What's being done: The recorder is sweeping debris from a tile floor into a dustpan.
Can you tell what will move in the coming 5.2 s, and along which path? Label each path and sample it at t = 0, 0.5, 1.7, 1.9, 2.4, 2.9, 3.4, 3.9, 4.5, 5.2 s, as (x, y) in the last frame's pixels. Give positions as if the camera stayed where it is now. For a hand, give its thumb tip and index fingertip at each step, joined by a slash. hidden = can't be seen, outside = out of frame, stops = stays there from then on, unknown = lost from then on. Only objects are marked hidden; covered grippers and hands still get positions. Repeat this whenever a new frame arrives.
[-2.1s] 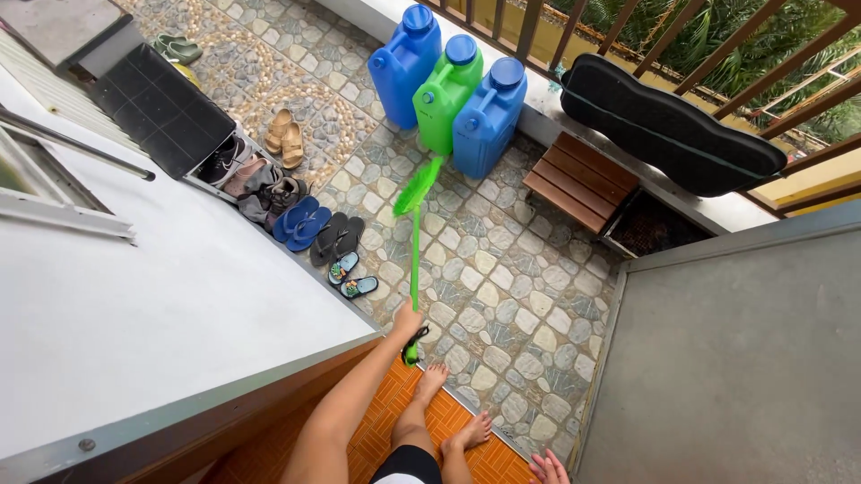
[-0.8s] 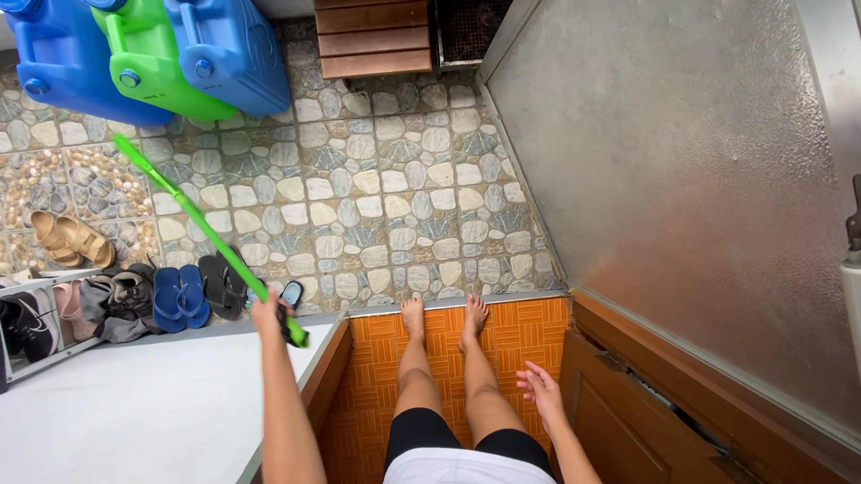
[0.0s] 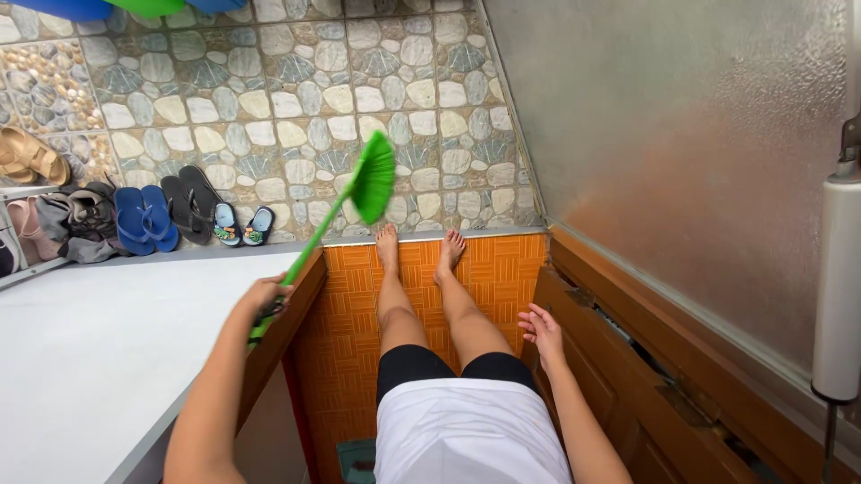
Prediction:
green broom: (330, 219) (301, 230) (113, 102) (176, 132) (167, 82) (23, 33) (41, 56) outside outside outside
left hand: (295, 286)/(294, 269) (344, 304)/(320, 282) (122, 476)/outside outside outside outside (7, 352)/outside outside outside outside
right hand: (532, 312)/(528, 303) (454, 300)/(441, 300) (226, 115)/(251, 132) (232, 49)/(245, 62) outside outside (79, 20)/(81, 20) outside outside outside

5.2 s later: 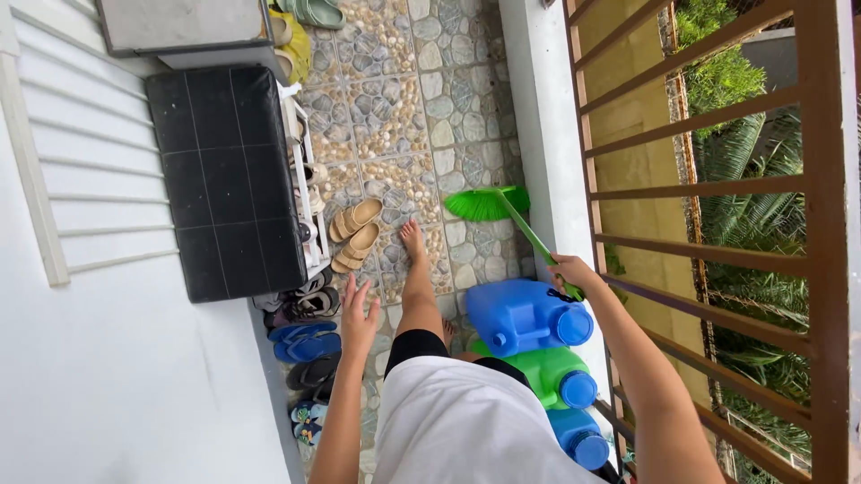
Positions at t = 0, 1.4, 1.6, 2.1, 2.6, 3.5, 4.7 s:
green broom: (522, 226) outside outside outside outside outside outside
left hand: (376, 300)/(367, 281) (408, 102)/(401, 105) (397, 72)/(389, 80) outside outside outside outside
right hand: (550, 265)/(546, 253) outside outside outside outside outside outside

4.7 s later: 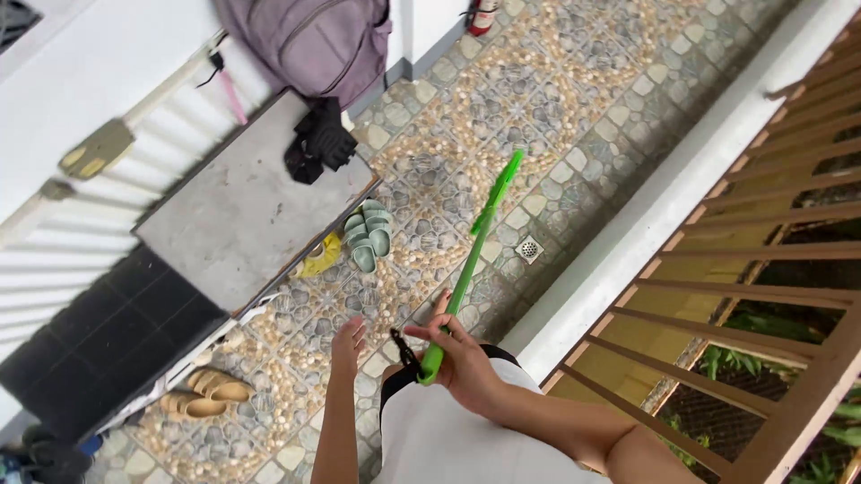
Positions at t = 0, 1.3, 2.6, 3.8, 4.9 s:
green broom: (472, 258) outside outside outside outside
left hand: (353, 325)/(359, 319) outside outside outside outside
right hand: (439, 328)/(438, 329) outside outside outside outside

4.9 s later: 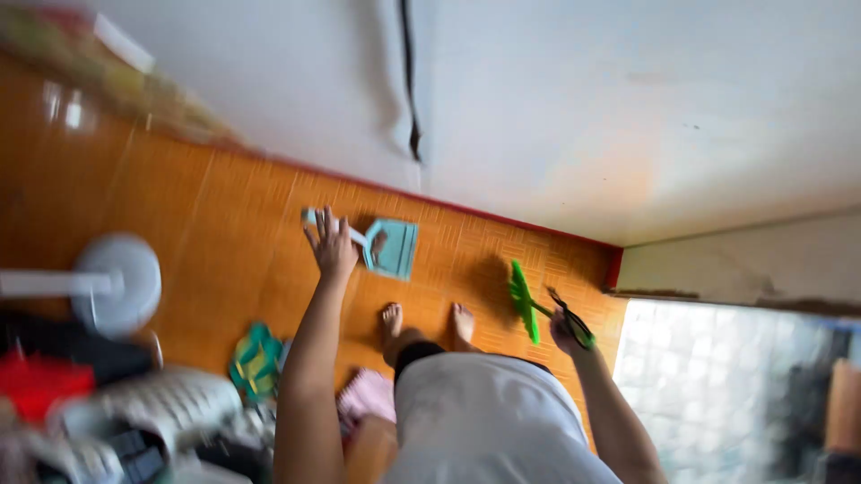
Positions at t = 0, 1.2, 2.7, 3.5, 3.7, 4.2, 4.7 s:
green broom: (542, 309) outside outside outside outside outside outside
teal long-handled dustpan: (377, 246) (580, 335) (775, 185) (811, 48) (815, 15) outside outside
left hand: (351, 247)/(342, 225) (599, 361)/(597, 351) outside outside outside outside outside
right hand: (563, 307)/(561, 305) outside outside outside outside outside outside

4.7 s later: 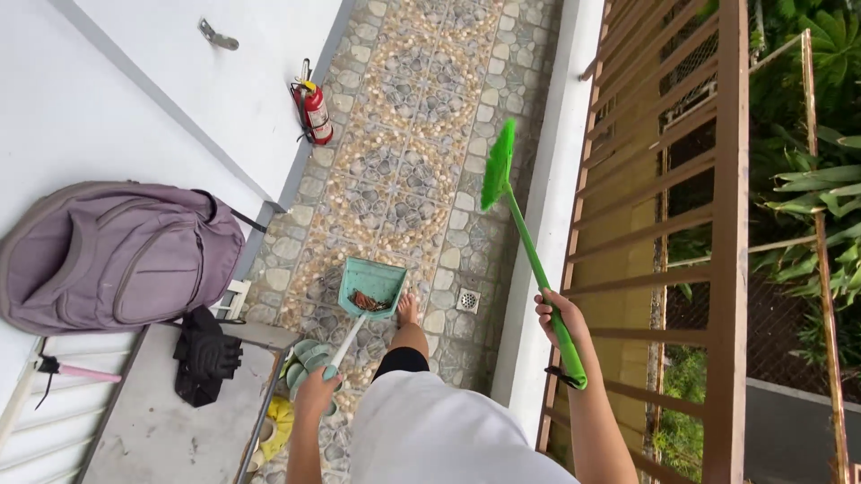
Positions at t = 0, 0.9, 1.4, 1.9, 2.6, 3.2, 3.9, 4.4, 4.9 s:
green broom: (527, 242) outside outside outside outside outside outside outside outside
teal long-handled dustpan: (366, 304) outside outside outside outside outside outside outside outside
left hand: (342, 370)/(334, 370) (389, 44)/(371, 46) outside outside outside outside outside outside outside
right hand: (546, 288)/(541, 295) (546, 14)/(551, 17) outside outside outside outside outside outside outside

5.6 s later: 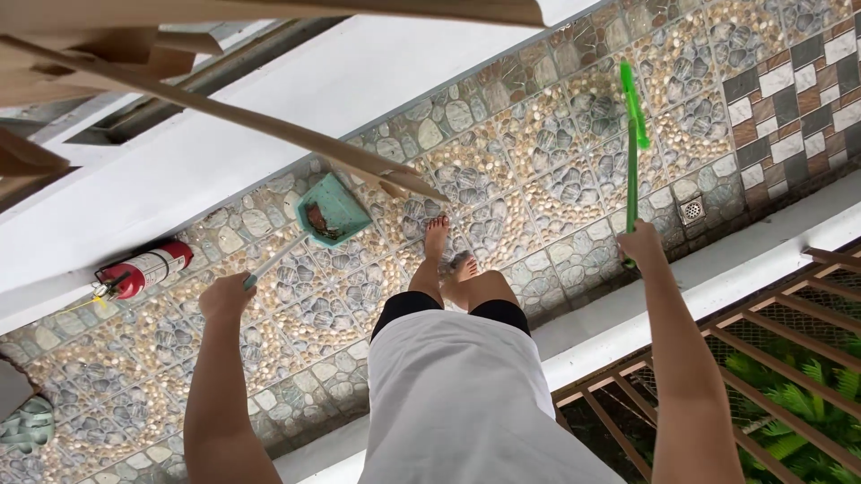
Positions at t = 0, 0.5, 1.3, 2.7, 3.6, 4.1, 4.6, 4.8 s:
green broom: (632, 168) (413, 292) (420, 214) (263, 318) (154, 374) (182, 384) (233, 411) (237, 350)
teal long-handled dustpan: (323, 219) (312, 256) (196, 326) (154, 393) (176, 432) (176, 440) (183, 439) (189, 448)
left hand: (258, 289)/(253, 279) (262, 303)/(254, 298) (145, 406)/(139, 398) (117, 472)/(116, 464) outside outside outside outside
right hand: (616, 242)/(623, 233) (473, 349)/(469, 320) (414, 282)/(430, 269) (302, 401)/(308, 369) (223, 412)/(211, 384) (255, 441)/(242, 411) (314, 480)/(313, 439) (291, 410)/(291, 379)

